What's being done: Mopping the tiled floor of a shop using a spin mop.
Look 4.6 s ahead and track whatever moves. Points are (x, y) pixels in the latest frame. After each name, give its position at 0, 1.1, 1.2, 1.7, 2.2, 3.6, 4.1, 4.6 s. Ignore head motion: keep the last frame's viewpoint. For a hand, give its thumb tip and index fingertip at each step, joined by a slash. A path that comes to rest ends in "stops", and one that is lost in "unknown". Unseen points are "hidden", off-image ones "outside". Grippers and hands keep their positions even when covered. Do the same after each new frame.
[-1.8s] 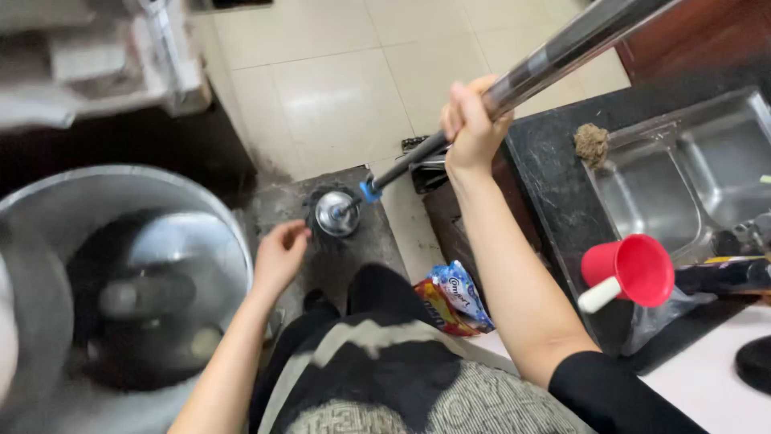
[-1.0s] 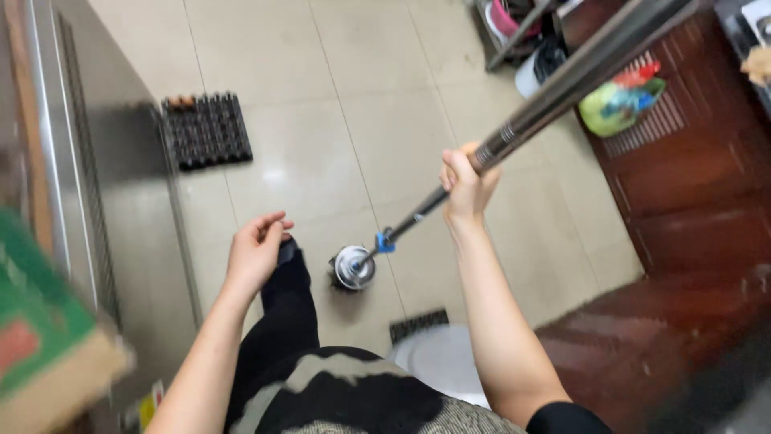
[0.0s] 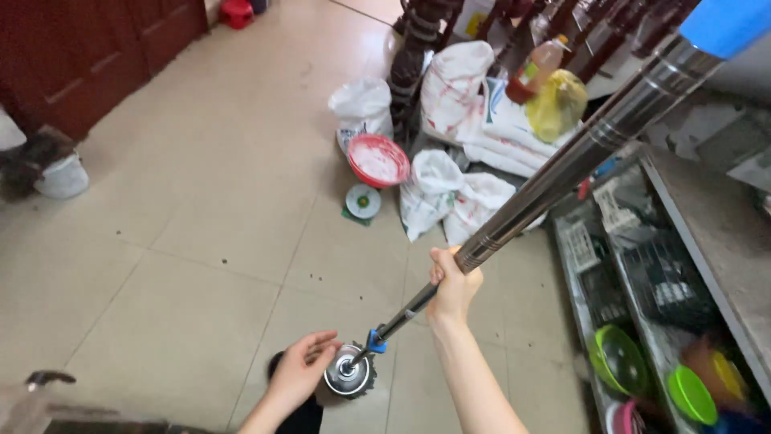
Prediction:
spin mop with steel handle and blue grip: (455, 265) (282, 14) (287, 1) outside outside outside outside outside
left hand: (332, 350)/(334, 335) (271, 75)/(265, 80) (277, 59)/(272, 65) outside outside outside outside outside
right hand: (438, 251)/(450, 257) outside outside outside outside outside outside outside

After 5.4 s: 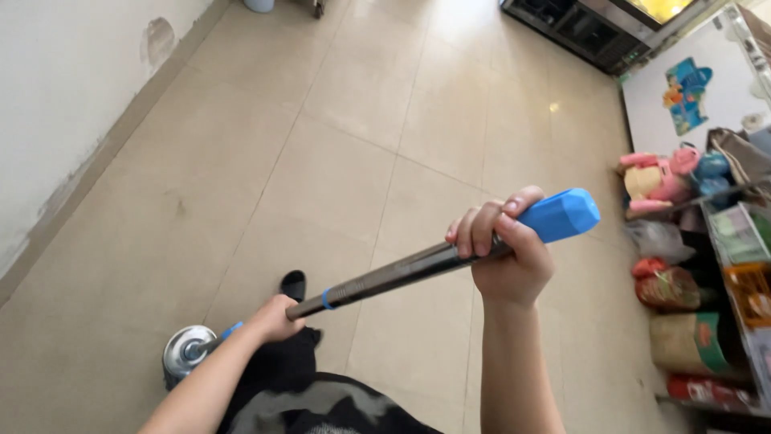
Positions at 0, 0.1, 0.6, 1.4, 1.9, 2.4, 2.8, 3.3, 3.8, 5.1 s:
spin mop with steel handle and blue grip: (326, 300) (343, 240) (413, 28) outside outside outside outside outside outside outside
left hand: (304, 319)/(297, 320) (314, 280)/(308, 281) (378, 85)/(374, 86) outside outside outside outside outside outside outside
right hand: (505, 223)/(512, 208) (505, 141)/(509, 134) outside outside outside outside outside outside outside outside

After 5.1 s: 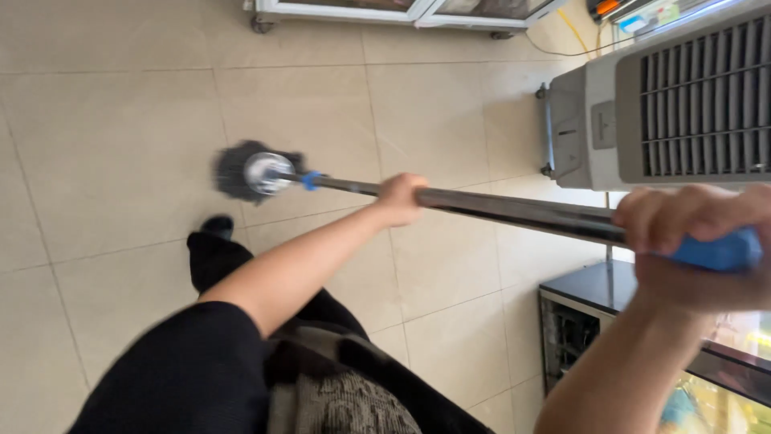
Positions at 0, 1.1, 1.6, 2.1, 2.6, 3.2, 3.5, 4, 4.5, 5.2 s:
spin mop with steel handle and blue grip: (422, 197) (162, 332) (356, 343) (404, 347) (261, 433) outside outside outside outside outside
left hand: (422, 200)/(423, 199) (186, 303)/(195, 298) (376, 305)/(377, 303) (425, 309)/(433, 306) (288, 368)/(294, 367) (335, 380)/(341, 375) (477, 393)/(488, 393) (463, 397)/(472, 397) outside outside
right hand: outside/(690, 227) (290, 389)/(299, 406) outside outside outside outside outside outside outside outside

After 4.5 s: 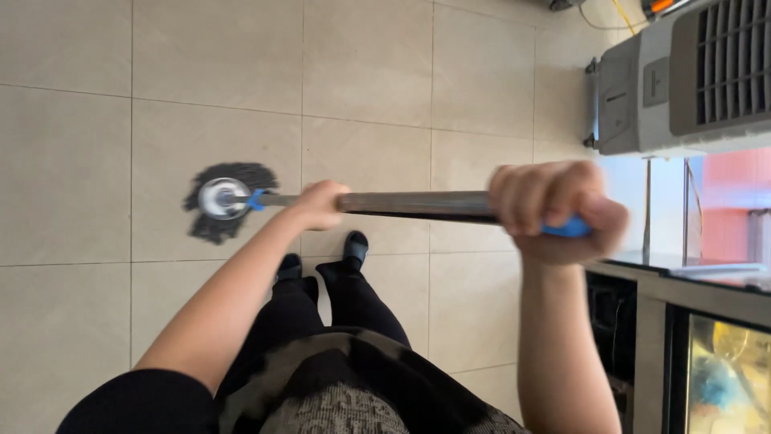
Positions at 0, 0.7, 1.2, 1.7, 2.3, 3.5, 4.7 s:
spin mop with steel handle and blue grip: (345, 203) (428, 270) (604, 328) (485, 349) (332, 366) outside outside
left hand: (334, 210)/(342, 211) (408, 263)/(410, 261) (567, 303)/(573, 301) (459, 315)/(462, 312) (318, 314)/(319, 311) (350, 371)/(356, 361) (580, 421)/(587, 422)
right hand: (589, 197)/(556, 221) (695, 308)/(650, 338) outside outside (512, 425)/outside outside outside

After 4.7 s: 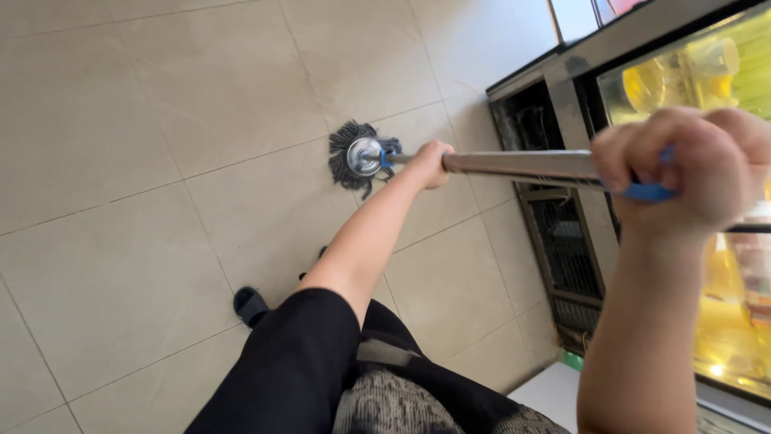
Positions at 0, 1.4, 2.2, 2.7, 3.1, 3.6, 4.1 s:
spin mop with steel handle and blue grip: (449, 163) (444, 294) (338, 417) outside outside outside outside
left hand: (445, 167)/(452, 165) (430, 252)/(437, 249) (333, 342)/(337, 339) (214, 430)/(224, 418) (428, 372)/(434, 371) (474, 371)/(482, 371) outside
right hand: (689, 133)/(695, 180) (665, 403)/(712, 425) outside outside outside outside outside

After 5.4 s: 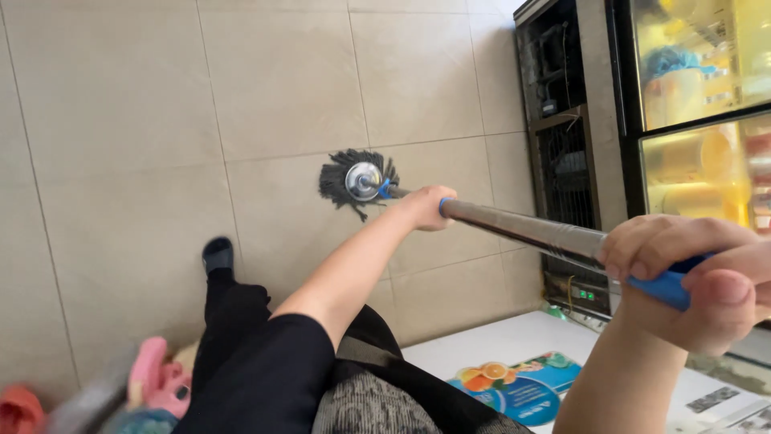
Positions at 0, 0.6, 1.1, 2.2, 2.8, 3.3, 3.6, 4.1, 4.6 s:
spin mop with steel handle and blue grip: (447, 207) (279, 269) (388, 334) (300, 403) (248, 354) outside outside outside (304, 333)
left hand: (449, 219)/(449, 210) (298, 286)/(310, 269) (366, 316)/(378, 315) (290, 401)/(295, 409) (248, 336)/(257, 341) outside outside outside (303, 324)/(308, 324)
right hand: (740, 281)/(701, 280) outside outside outside outside outside outside outside outside

